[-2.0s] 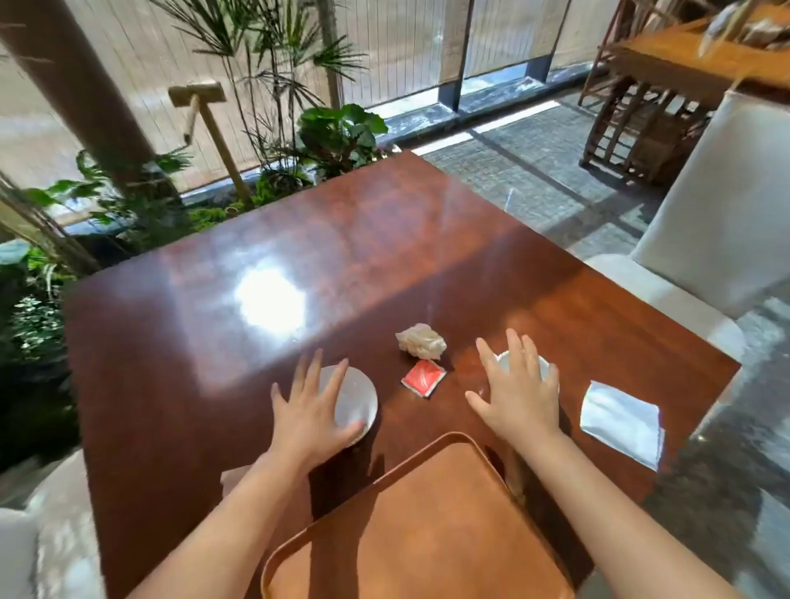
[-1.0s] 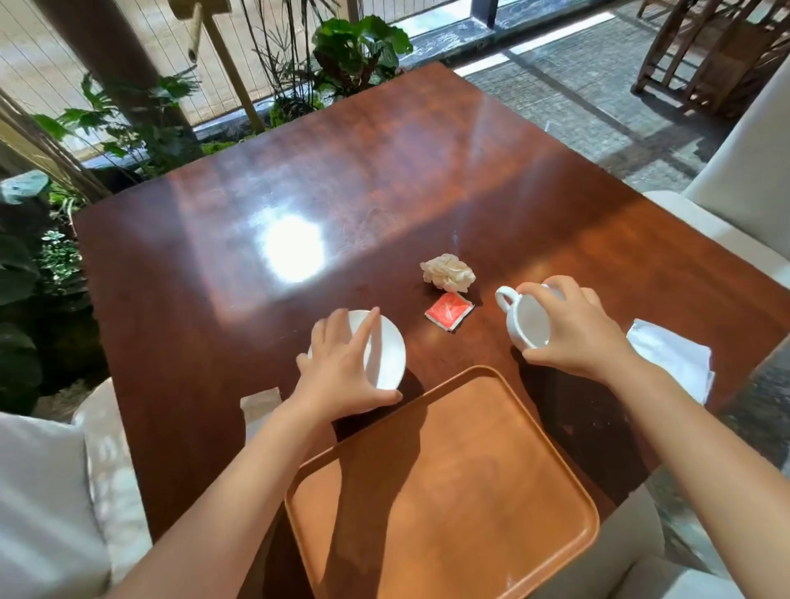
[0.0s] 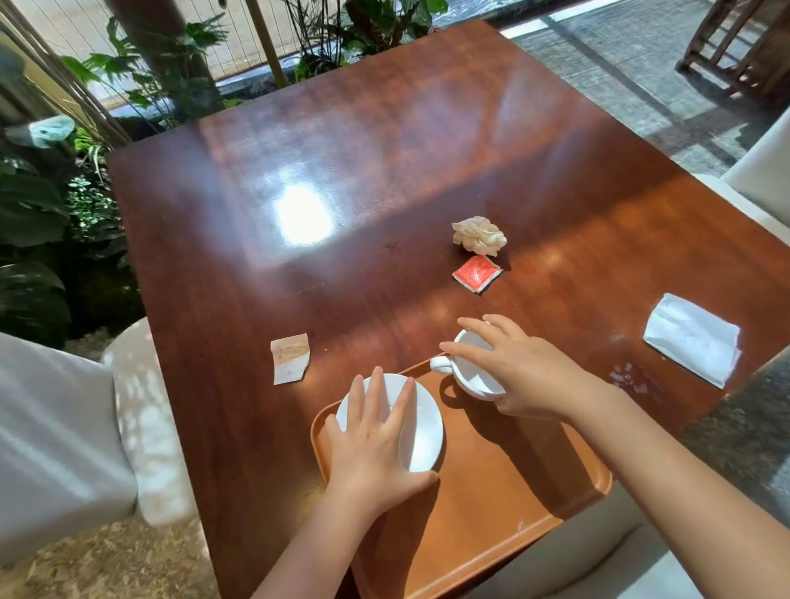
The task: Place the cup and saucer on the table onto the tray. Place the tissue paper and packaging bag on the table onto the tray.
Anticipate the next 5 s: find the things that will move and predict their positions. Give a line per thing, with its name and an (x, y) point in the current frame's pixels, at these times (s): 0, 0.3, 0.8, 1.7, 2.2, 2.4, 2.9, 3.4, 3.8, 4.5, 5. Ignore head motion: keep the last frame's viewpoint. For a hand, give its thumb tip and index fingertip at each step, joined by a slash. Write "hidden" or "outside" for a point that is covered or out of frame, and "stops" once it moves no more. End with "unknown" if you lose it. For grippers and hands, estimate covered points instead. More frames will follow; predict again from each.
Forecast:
crumpled stained tissue: (479, 235) (479, 235) (479, 235) (506, 223) (507, 453) (504, 457) (501, 456) (483, 450) stops
folded white napkin: (693, 338) (693, 338) (693, 338) (653, 322) (550, 433) (548, 439) (550, 436) (554, 450) stops
red sachet: (476, 273) (476, 273) (476, 273) (476, 273) (476, 273) (476, 273) (476, 273) (476, 273) (469, 275) (465, 275) (482, 395)
beige paper packet: (290, 358) (290, 358) (290, 358) (290, 358) (290, 358) (290, 358) (290, 358) hidden hidden (295, 371) (375, 454)
left hand: (440, 466)/(411, 375) (449, 454)/(418, 369) (470, 273)/(478, 239) (501, 237)/(511, 216) (498, 487)/(518, 441) (495, 485)/(509, 440) (493, 482)/(503, 431) (334, 365)/(345, 334) (301, 371)/(300, 341) (290, 377)/(289, 366) (377, 458)/(383, 447)
right hand: (494, 397)/(442, 338) (492, 401)/(444, 331) (633, 325)/(635, 290) (665, 331)/(647, 313) (560, 477)/(542, 437) (553, 476)/(546, 443) (544, 481)/(542, 447) (526, 288)/(519, 265) (475, 291)/(468, 274) (482, 284)/(482, 284) (495, 413)/(475, 401)

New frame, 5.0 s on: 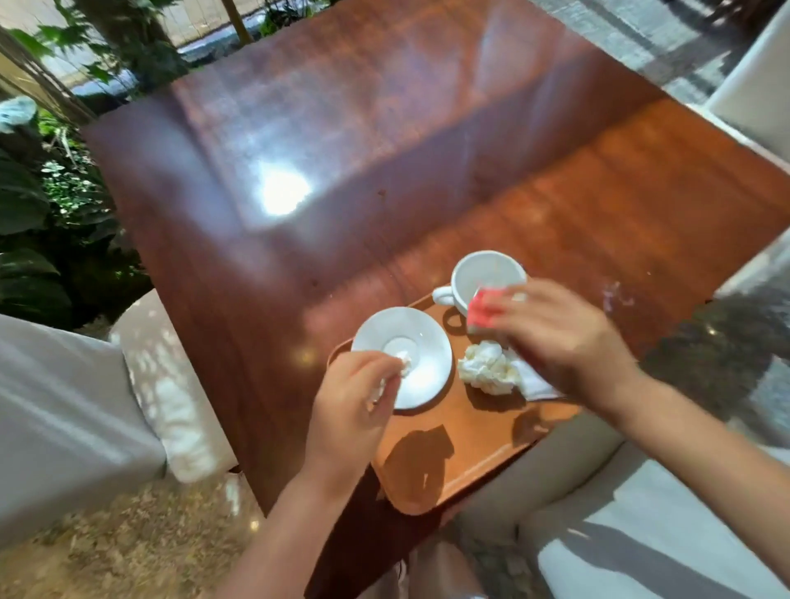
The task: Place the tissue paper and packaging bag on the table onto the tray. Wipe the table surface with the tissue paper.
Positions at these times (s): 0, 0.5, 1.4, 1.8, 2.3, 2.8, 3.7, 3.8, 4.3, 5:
folded white napkin: (538, 380) (538, 380) (538, 380) (538, 380) (538, 380) (453, 293) (658, 251) (643, 264) (637, 267) (592, 341)
red sachet: (485, 309) (466, 429) (379, 354) stops
beige paper packet: (390, 377) (429, 439) (335, 363) stops
orange-brown tray: (454, 389) (454, 389) (459, 380) (410, 348) (378, 312) stops
left hand: (393, 376)/(398, 365) (428, 456)/(429, 448) (471, 489)/(480, 480) (398, 436)/(397, 441) (379, 399)/(379, 381) (496, 419)/(491, 370) (527, 394)/(525, 344) stops
right hand: (498, 320)/(479, 311) (491, 450)/(485, 448) (555, 442)/(543, 437) (478, 407)/(476, 415) (452, 340)/(447, 328) (462, 312)/(457, 302) (671, 272)/(670, 257) (674, 265)/(671, 248) (609, 285)/(607, 252) (574, 358)/(567, 315)

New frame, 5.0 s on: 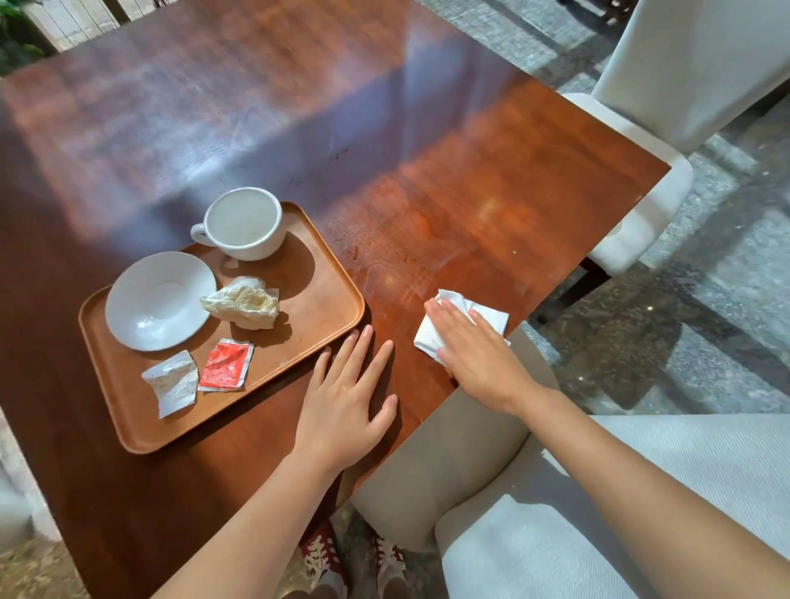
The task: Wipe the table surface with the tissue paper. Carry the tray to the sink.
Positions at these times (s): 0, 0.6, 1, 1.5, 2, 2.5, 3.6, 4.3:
folded white napkin: (459, 326) (448, 337) (437, 374) (423, 415) (291, 284) (295, 301) stops
left hand: (395, 387)/(387, 334) (393, 387)/(386, 334) (384, 393)/(380, 343) (353, 430)/(352, 377) (328, 453)/(328, 398) (330, 452)/(328, 398) (112, 378)/(95, 374) (99, 398)/(105, 384)
right hand: (435, 346)/(426, 301) (443, 359)/(426, 323) (434, 396)/(413, 365) (434, 429)/(401, 401) (306, 299)/(290, 275) (312, 302)/(309, 298) (326, 251)/(331, 247) (329, 279)/(324, 265)

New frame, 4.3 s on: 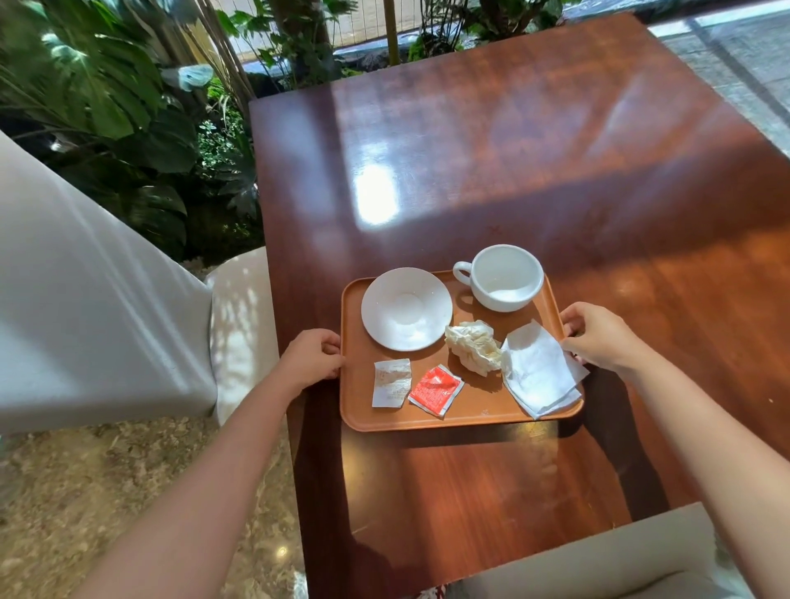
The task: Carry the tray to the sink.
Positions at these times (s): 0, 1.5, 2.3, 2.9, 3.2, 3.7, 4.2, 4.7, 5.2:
orange-brown tray: (456, 348) outside outside outside outside outside outside outside outside
left hand: (341, 361)/(345, 351) outside unknown
right hand: (553, 344)/(554, 329) (258, 382)/(196, 403) outside outside outside outside outside outside outside

